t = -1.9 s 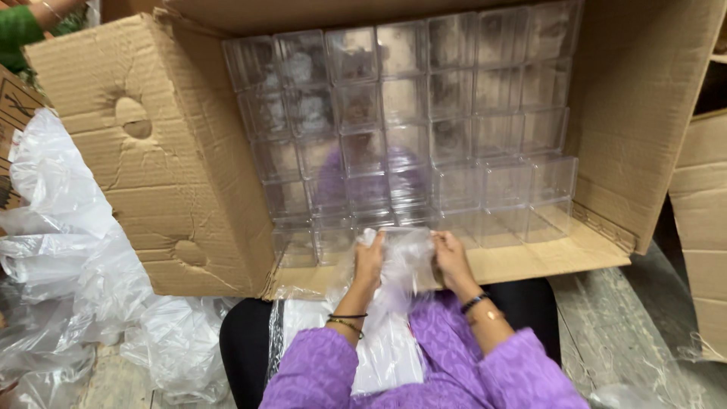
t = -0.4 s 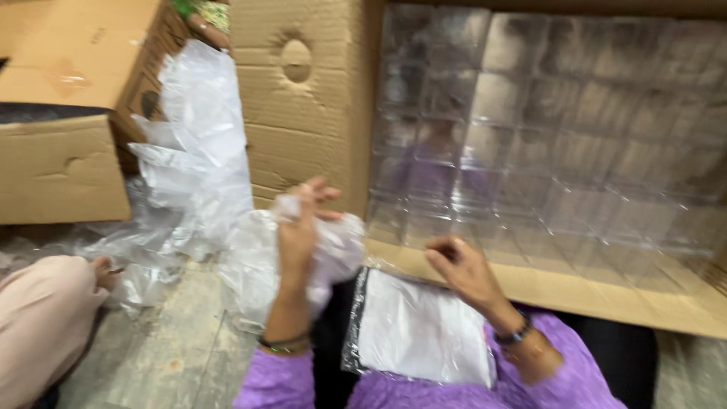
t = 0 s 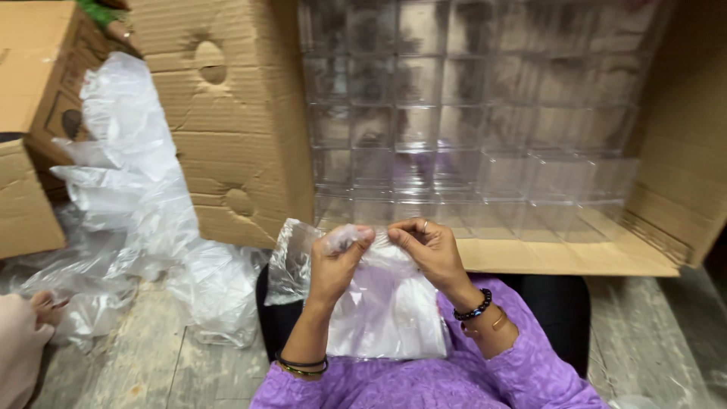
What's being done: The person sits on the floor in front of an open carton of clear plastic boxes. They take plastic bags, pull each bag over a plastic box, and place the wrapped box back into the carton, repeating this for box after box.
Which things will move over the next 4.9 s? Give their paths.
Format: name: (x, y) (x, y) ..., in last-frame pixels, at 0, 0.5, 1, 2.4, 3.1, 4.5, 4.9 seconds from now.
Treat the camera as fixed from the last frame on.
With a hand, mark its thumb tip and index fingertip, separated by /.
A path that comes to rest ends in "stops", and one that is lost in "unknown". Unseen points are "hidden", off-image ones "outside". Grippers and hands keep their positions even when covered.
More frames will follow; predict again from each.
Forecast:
bunch of clear plastic bags: (324, 259) (353, 265) (415, 236) (370, 342) (189, 213) (351, 257) (381, 268)
clear box in plastic bag: (375, 267) (410, 269) (467, 211) (447, 308) (128, 170) hidden hidden
left hand: (370, 234)/(366, 228) (404, 228)/(399, 250) (455, 192)/(456, 194) (411, 313)/(414, 300) (180, 158)/(158, 183) (404, 238)/(391, 236) (399, 229)/(407, 216)
right hand: (395, 234)/(390, 229) (428, 228)/(426, 237) (503, 197)/(501, 189) (395, 237)/(397, 240) (444, 247)/(445, 242) (463, 236)/(484, 206) (425, 268)/(428, 242)

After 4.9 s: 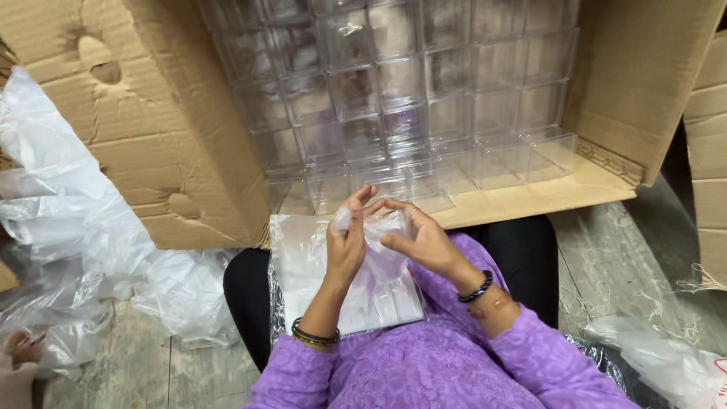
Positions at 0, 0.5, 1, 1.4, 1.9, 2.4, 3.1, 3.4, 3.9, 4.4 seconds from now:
bunch of clear plastic bags: (346, 244) (362, 261) (346, 284) (339, 242) (332, 260) (306, 385) (175, 250) (260, 270) (250, 317) (274, 313)
clear box in plastic bag: hidden (386, 271) (381, 262) (385, 212) (362, 225) (341, 338) (88, 211) (63, 234) hidden hidden
clear box in plastic bag: hidden hidden hidden hidden hidden hidden hidden hidden (305, 282) (327, 281)
left hand: (355, 203)/(364, 187) (378, 235)/(376, 232) (352, 229)/(359, 231) (359, 195)/(363, 191) (346, 201)/(352, 203) (323, 319)/(342, 299) (140, 195)/(125, 222) (214, 236)/(237, 219) (283, 255)/(287, 273) (309, 254)/(315, 269)
right hand: (391, 235)/(390, 209) (405, 224)/(403, 229) (420, 227)/(418, 220) (414, 187)/(415, 188) (403, 188)/(404, 197) (297, 256)/(302, 262) (363, 251)/(369, 251) (294, 262)/(283, 234) (320, 249)/(321, 250) (331, 239)/(332, 247)

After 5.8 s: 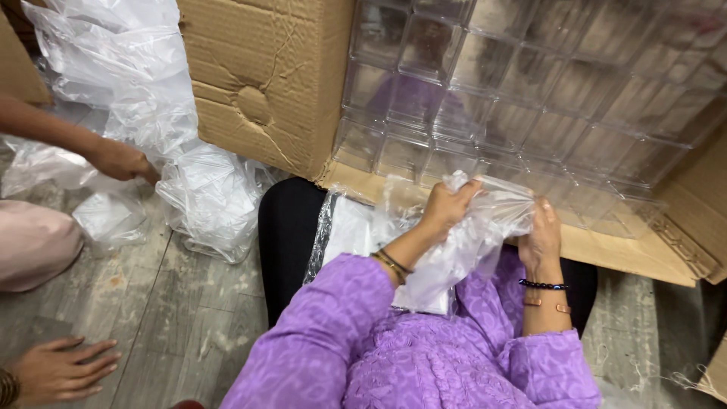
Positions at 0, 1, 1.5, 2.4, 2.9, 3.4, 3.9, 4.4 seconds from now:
bunch of clear plastic bags: (426, 239) (172, 103) (326, 135) outside (336, 0) (336, 192) (322, 204) (302, 224)
row of clear plastic boxes: hidden hidden hidden outside outside (506, 190) (498, 196) (507, 201)
clear box in plastic bag: (498, 216) (143, 34) hidden hidden hidden hidden hidden hidden
left hand: (480, 183)/(476, 199) (163, 13)/(150, 38) (351, 72)/(342, 58) outside outside (367, 166)/(312, 135) (356, 175)/(325, 154) (353, 195)/(346, 173)
right hand: (534, 196)/(527, 195) (435, 212)/(434, 222) (468, 176)/(470, 180) outside outside (628, 237)/(713, 218) (595, 243)/(691, 221) (374, 222)/(370, 198)

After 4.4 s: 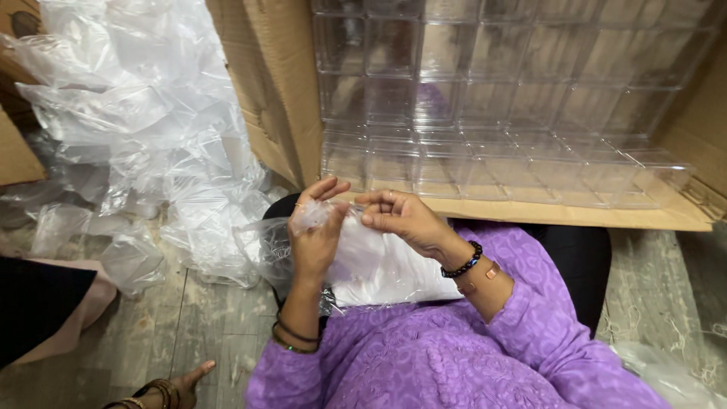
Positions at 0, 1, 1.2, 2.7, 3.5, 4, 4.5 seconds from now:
bunch of clear plastic bags: (301, 239) (299, 257) (316, 260) (293, 289) (291, 337) (192, 182) (287, 237)
clear box in plastic bag: (354, 233) (360, 247) (366, 249) (325, 212) (354, 300) (169, 136) (171, 150)
left hand: (345, 202)/(336, 182) (357, 219)/(359, 222) (338, 226)/(351, 232) (287, 213)/(293, 203) (324, 256)/(334, 249) (181, 132)/(179, 141) (302, 206)/(293, 184)
right hand: (374, 223)/(366, 201) (376, 212)/(373, 217) (387, 204)/(386, 209) (366, 187)/(364, 195) (301, 223)/(309, 216) (361, 208)/(363, 196) (331, 201)/(325, 192)

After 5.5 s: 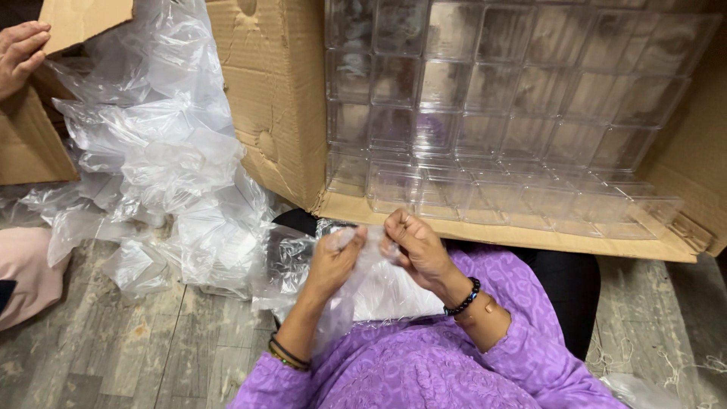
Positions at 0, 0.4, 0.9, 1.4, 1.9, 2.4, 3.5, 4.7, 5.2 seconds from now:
bunch of clear plastic bags: (307, 273) (322, 249) (300, 249) (278, 359) (209, 186) (287, 220) (326, 264) (350, 237) (282, 302)
clear box in plastic bag: (369, 261) (386, 222) (360, 217) (332, 297) (192, 128) (183, 137) stops
clear box in plastic bag: hidden hidden hidden hidden hidden hidden (377, 258) (408, 221) (341, 287)
left hand: (361, 233)/(362, 250) (358, 202)/(364, 200) (332, 204)/(338, 213) (306, 269)/(316, 276) (206, 117)/(211, 140) (258, 188)/(270, 167) (374, 220)/(379, 240) (391, 204)/(398, 206) (302, 240)/(314, 235)
right hand: (393, 227)/(392, 233) (418, 208)/(418, 196) (401, 204)/(402, 206) (327, 235)/(324, 236) (346, 225)/(348, 215) (314, 232)/(313, 209) (397, 219)/(395, 228) (442, 206)/(435, 208) (351, 215)/(361, 224)

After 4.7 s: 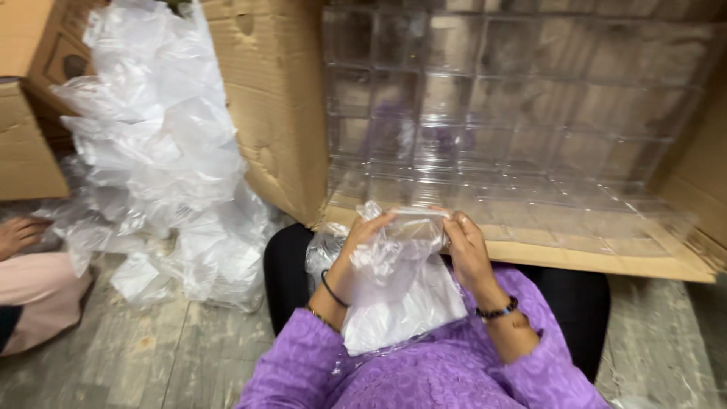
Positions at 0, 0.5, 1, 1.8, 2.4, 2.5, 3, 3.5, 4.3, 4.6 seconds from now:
bunch of clear plastic bags: (352, 250) (283, 317) (192, 144) (341, 259) (337, 300) (377, 259) (395, 233) (366, 260) (187, 185) (328, 215)
clear box in plastic bag: (409, 236) (339, 305) (170, 96) (174, 131) hidden hidden hidden hidden hidden hidden
clear box in plastic bag: hidden hidden hidden (395, 262) (434, 269) (467, 239) (465, 227) (429, 252) (162, 99) (160, 102)
left hand: (393, 216)/(400, 218) (303, 254)/(315, 249) (177, 90)/(178, 107) (391, 226)/(388, 232) (410, 239)/(416, 252) (440, 219)/(446, 219) (441, 196)/(441, 201) (412, 224)/(420, 227) (165, 95)/(152, 118) (332, 175)/(347, 166)
right hand: (445, 219)/(438, 222) (352, 229)/(362, 237) (436, 238)/(443, 249) (416, 231)/(412, 229) (483, 251)/(482, 244) (509, 227)/(510, 219) (493, 214)/(491, 221) (465, 210)/(461, 218) (443, 231)/(443, 238) (393, 222)/(390, 198)

